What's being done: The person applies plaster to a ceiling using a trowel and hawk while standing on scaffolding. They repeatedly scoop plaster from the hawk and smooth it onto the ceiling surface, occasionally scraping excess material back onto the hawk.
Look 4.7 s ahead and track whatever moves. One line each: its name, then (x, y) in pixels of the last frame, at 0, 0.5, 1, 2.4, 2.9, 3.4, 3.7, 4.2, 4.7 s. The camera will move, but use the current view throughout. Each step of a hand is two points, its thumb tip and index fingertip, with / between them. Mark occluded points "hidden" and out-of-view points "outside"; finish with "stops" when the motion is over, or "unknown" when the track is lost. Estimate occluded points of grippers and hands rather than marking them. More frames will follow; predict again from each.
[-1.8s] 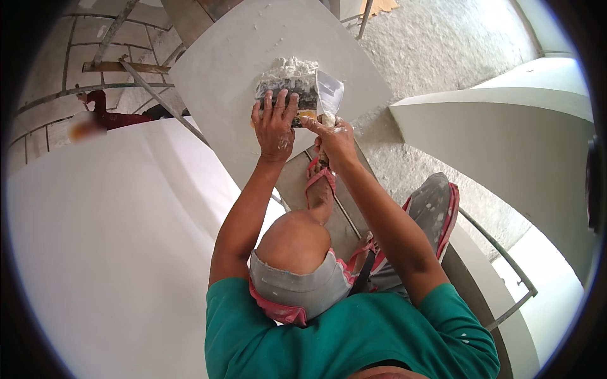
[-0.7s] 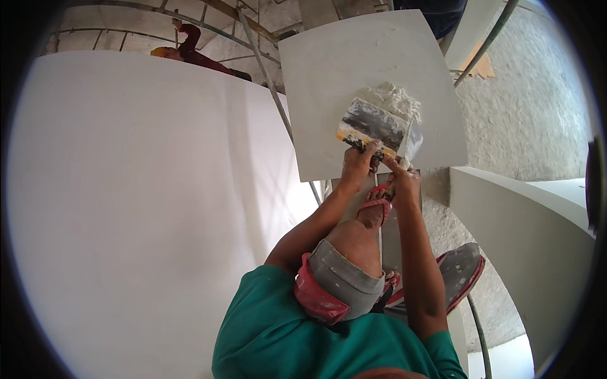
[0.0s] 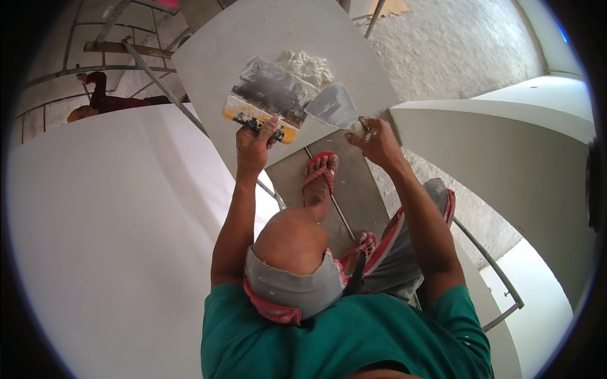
wide plaster scraper with yellow and black grip: (268, 99) (275, 100) (295, 109) (243, 100) (287, 94) (265, 90) (264, 94) (253, 102) (194, 43)
metal putty knife with triangular blade: (336, 108) (335, 107) (331, 102) (319, 99) (310, 104) (379, 114) (386, 116) (395, 129) (431, 150)
left hand: (273, 118)/(277, 128) (285, 128)/(281, 124) (290, 130)/(285, 129) (257, 120)/(251, 111) (283, 111)/(279, 98) (266, 103)/(258, 107) (264, 98)/(255, 101) (255, 100)/(247, 103) (184, 64)/(175, 46)
right hand: (348, 136)/(356, 133) (351, 137)/(357, 129) (351, 130)/(356, 123) (313, 130)/(323, 124) (323, 131)/(332, 122) (377, 150)/(377, 149) (383, 149)/(382, 145) (400, 161)/(410, 151) (428, 178)/(441, 171)

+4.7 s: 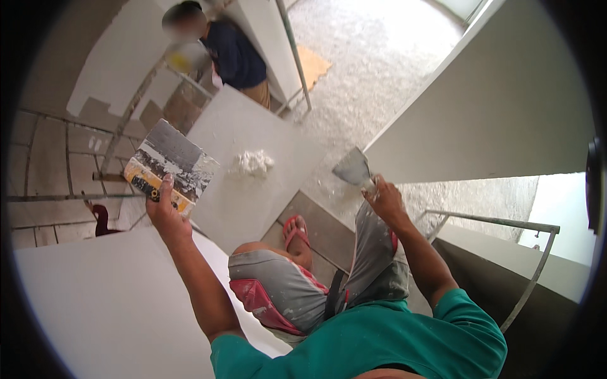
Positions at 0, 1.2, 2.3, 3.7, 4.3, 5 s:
wide plaster scraper with yellow and black grip: (172, 168) (302, 140) (229, 67) hidden (250, 376) (257, 375)
metal putty knife with triangular blade: (356, 171) (396, 170) (437, 272) (465, 245) (458, 235) (452, 249)
left hand: (170, 178)/(164, 171) (302, 153)/(296, 150) (225, 65)/(217, 71) unknown
right hand: (365, 192)/(374, 181) (395, 197)/(393, 199) (424, 320)/(418, 317) (464, 296)/(457, 296) (461, 289)/(454, 287) (456, 300)/(452, 303)

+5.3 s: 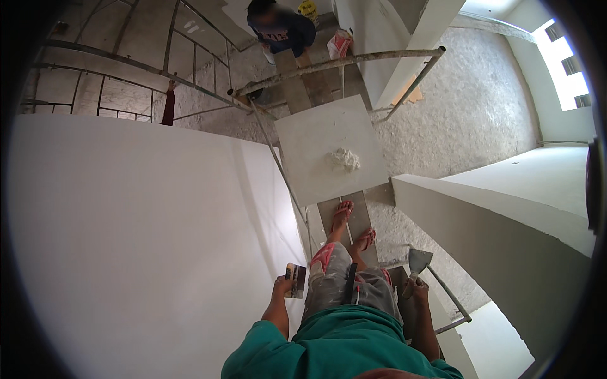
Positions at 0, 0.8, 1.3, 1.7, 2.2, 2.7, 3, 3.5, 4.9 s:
wide plaster scraper with yellow and black grip: (296, 280) (297, 280) (298, 281) (298, 284) (297, 278) (296, 273) (297, 274) (296, 274) (286, 228)
metal putty knife with triangular blade: (418, 262) (419, 261) (420, 261) (418, 260) (419, 259) (420, 253) (419, 254) (416, 255) (410, 276)
left hand: (296, 281)/(289, 280) (298, 280)/(290, 279) (299, 282)/(293, 281) (298, 284)/(292, 282) (296, 279)/(291, 278) (298, 274)/(291, 273) (298, 275)/(290, 274) (296, 275)/(289, 273) (287, 230)/(282, 226)
right hand: (410, 280)/(409, 278) (411, 278)/(410, 278) (412, 278)/(411, 281) (411, 278)/(409, 280) (411, 278)/(409, 278) (412, 273)/(411, 271) (411, 273)/(411, 271) (409, 274)/(408, 272) (397, 289)/(395, 287)

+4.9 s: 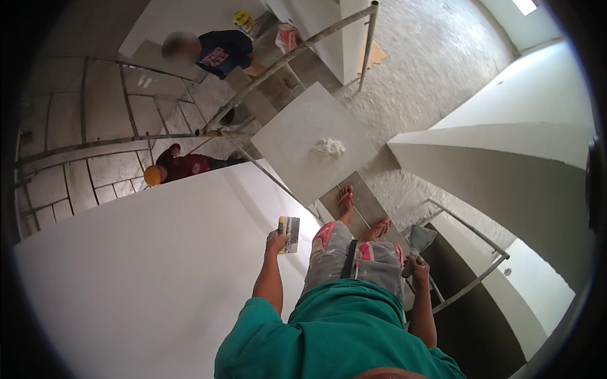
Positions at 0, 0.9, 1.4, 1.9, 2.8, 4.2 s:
wide plaster scraper with yellow and black grip: (288, 235) (429, 289) (430, 301) (414, 258) (435, 266) (477, 308)
metal putty knife with triangular blade: (420, 240) (449, 262) (445, 276) (430, 232) (447, 236) (492, 255)
left hand: (289, 237)/(284, 234) (428, 289)/(433, 277) (428, 298)/(430, 291) (414, 260)/(409, 256) (432, 269)/(429, 264) (470, 310)/(473, 302)
right hand: (411, 258)/(409, 256) (437, 278)/(435, 270) (433, 289)/(429, 284) (401, 320)/(404, 318) (427, 325)/(422, 326) (476, 288)/(473, 277)

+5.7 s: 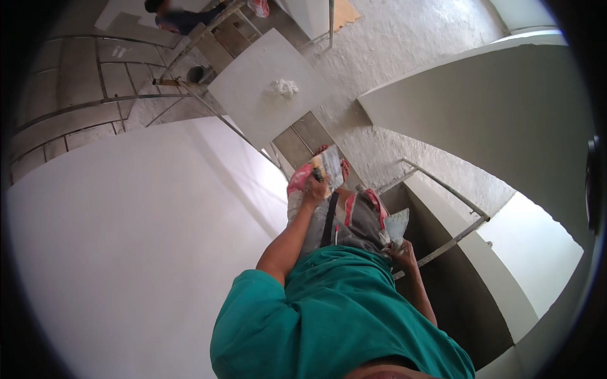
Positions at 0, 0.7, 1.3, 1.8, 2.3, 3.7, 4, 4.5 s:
wide plaster scraper with yellow and black grip: (327, 170) (260, 115) (277, 103) (270, 106) (273, 114) (273, 110) (273, 109) (279, 112)
metal putty knife with triangular blade: (396, 227) (367, 138) (348, 97) (348, 97) (346, 99) (330, 103) (300, 105) (296, 104)
left hand: (326, 175)/(321, 174) (258, 123)/(256, 115) (272, 109)/(278, 103) (265, 112)/(269, 106) (272, 120)/(274, 111) (273, 115)/(268, 110) (278, 115)/(273, 111) (279, 118)/(279, 109)
right hand: (385, 250)/(388, 249) (362, 156)/(365, 157) (345, 109)/(350, 113) (348, 109)/(351, 111) (347, 110)/(352, 111) (334, 114)/(339, 112) (310, 115)/(312, 110) (308, 111)/(308, 105)

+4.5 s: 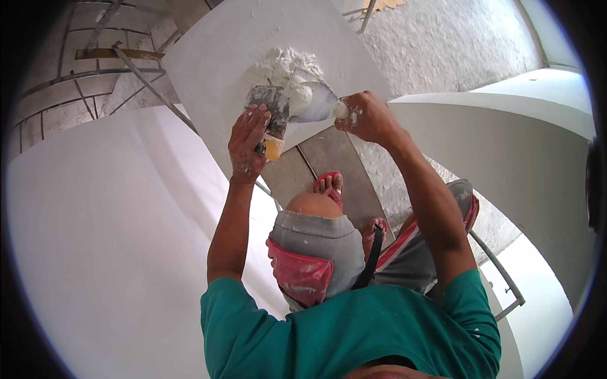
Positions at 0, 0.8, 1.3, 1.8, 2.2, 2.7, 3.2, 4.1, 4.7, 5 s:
wide plaster scraper with yellow and black grip: (268, 118) (284, 125) (298, 111) (272, 131) hidden hidden hidden hidden hidden hidden
metal putty knife with triangular blade: (314, 102) (359, 103) (342, 87) outside hidden hidden outside outside outside outside
left hand: (267, 132)/(269, 112) (267, 133)/(275, 122) (284, 127)/(290, 106) (229, 179)/(231, 112) unknown
right hand: (340, 125)/(341, 110) (372, 131)/(378, 127) (359, 124)/(368, 116) (423, 73)/(432, 42) unknown

